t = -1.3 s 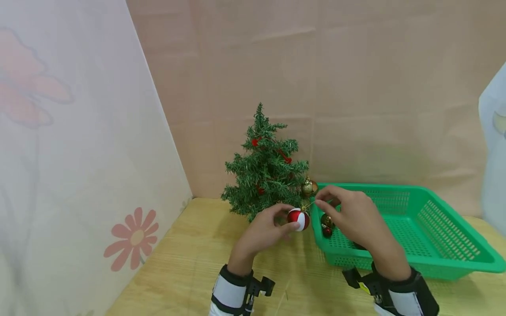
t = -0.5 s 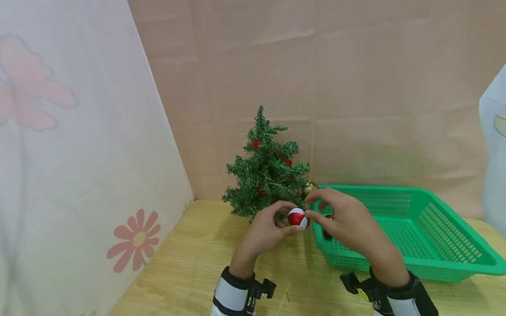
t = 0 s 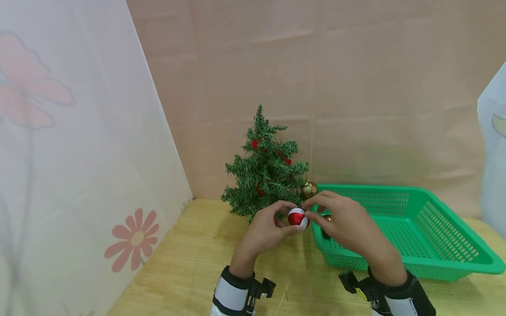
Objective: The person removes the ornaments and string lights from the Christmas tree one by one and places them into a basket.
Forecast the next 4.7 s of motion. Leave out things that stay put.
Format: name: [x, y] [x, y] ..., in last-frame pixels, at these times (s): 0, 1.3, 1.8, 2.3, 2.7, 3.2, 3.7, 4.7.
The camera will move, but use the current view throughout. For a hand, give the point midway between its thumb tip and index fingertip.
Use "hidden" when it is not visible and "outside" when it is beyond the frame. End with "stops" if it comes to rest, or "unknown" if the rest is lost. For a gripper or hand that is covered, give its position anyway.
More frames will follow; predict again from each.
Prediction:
right hand: [311, 216] [313, 220] [314, 221] [316, 220] [321, 214] [327, 206] stops

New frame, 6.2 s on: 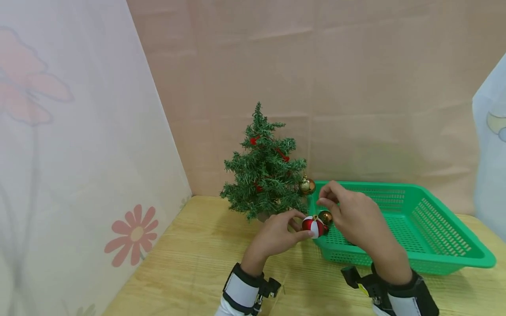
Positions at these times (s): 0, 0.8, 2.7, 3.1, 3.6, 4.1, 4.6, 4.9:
red and white ball ornament: [313, 226] [319, 229] [333, 224] stops
left hand: [316, 229] [310, 223] [246, 218] [269, 222] [264, 218] [271, 218] [267, 219] [267, 219]
right hand: [326, 204] [325, 203] [327, 227] [327, 230] [333, 226] [345, 208] stops

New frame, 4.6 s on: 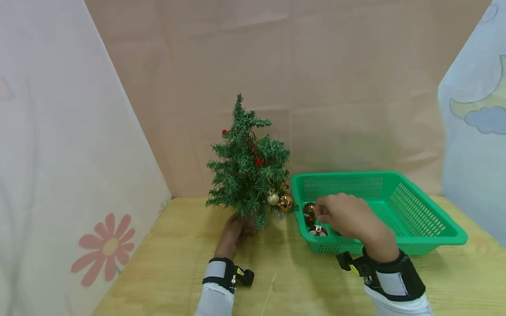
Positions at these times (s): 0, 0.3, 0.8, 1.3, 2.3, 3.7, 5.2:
small gold glitter ball ornament: [273, 199] [273, 199] [273, 199] [273, 199] [273, 199] [273, 198] [273, 217]
left hand: [251, 217] [251, 217] [252, 215] [251, 215] [250, 217] [251, 217] [276, 195]
right hand: [324, 223] [321, 225] [322, 224] [319, 225] [289, 185] [274, 177] [272, 192]

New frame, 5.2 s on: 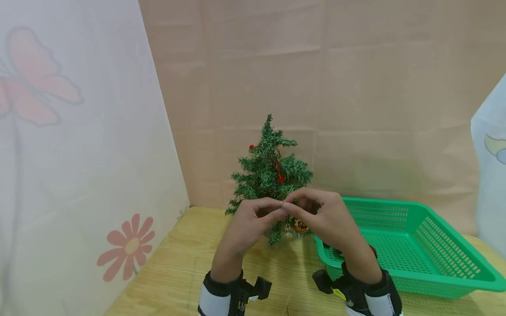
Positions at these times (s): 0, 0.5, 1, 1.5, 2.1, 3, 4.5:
small gold glitter ball ornament: [288, 233] [295, 243] [303, 254] [306, 255] [300, 253] [317, 279] [318, 271]
left hand: [293, 211] [300, 214] [310, 230] [308, 231] [317, 236] [327, 256] [333, 274]
right hand: [289, 208] [294, 224] [301, 257] [303, 259] [313, 251] [326, 252] [338, 248]

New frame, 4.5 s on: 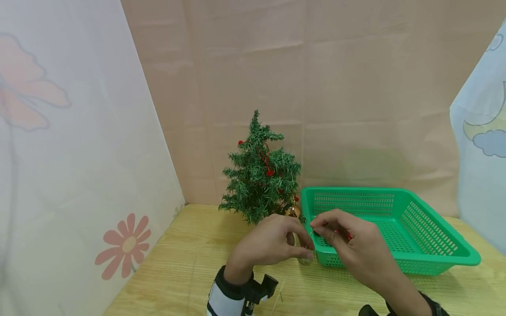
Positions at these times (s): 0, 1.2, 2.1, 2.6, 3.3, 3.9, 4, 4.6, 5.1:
small gold glitter ball ornament: [306, 257] hidden [329, 235] [326, 241] hidden hidden hidden hidden hidden
shiny copper ball ornament: [293, 212] [293, 212] [293, 212] [293, 213] [291, 212] [291, 212] [291, 211] [295, 204] [303, 195]
left hand: [318, 258] [323, 240] [297, 210] [296, 209] [297, 214] [297, 215] [298, 214] [302, 206] [308, 198]
right hand: [321, 233] [329, 220] [339, 217] [332, 229] [328, 241] [327, 246] [326, 246] [323, 239] [322, 238]

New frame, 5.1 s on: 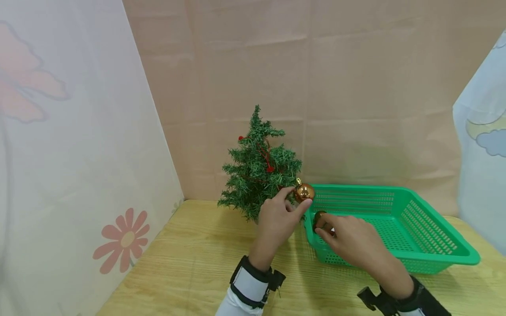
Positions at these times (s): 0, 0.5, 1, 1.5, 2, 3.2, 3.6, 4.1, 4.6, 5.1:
shiny copper ball ornament: [304, 193] [310, 186] [320, 186] [314, 209] [322, 226] [321, 234] [320, 234] [333, 249] [331, 249] [334, 251]
left hand: [309, 196] [314, 187] [323, 188] [318, 213] [324, 231] [322, 237] [321, 240] [334, 255] [339, 254] [338, 252]
right hand: [322, 236] [323, 232] [329, 224] [341, 201] [334, 214] [345, 225] [346, 220] [341, 215] stops

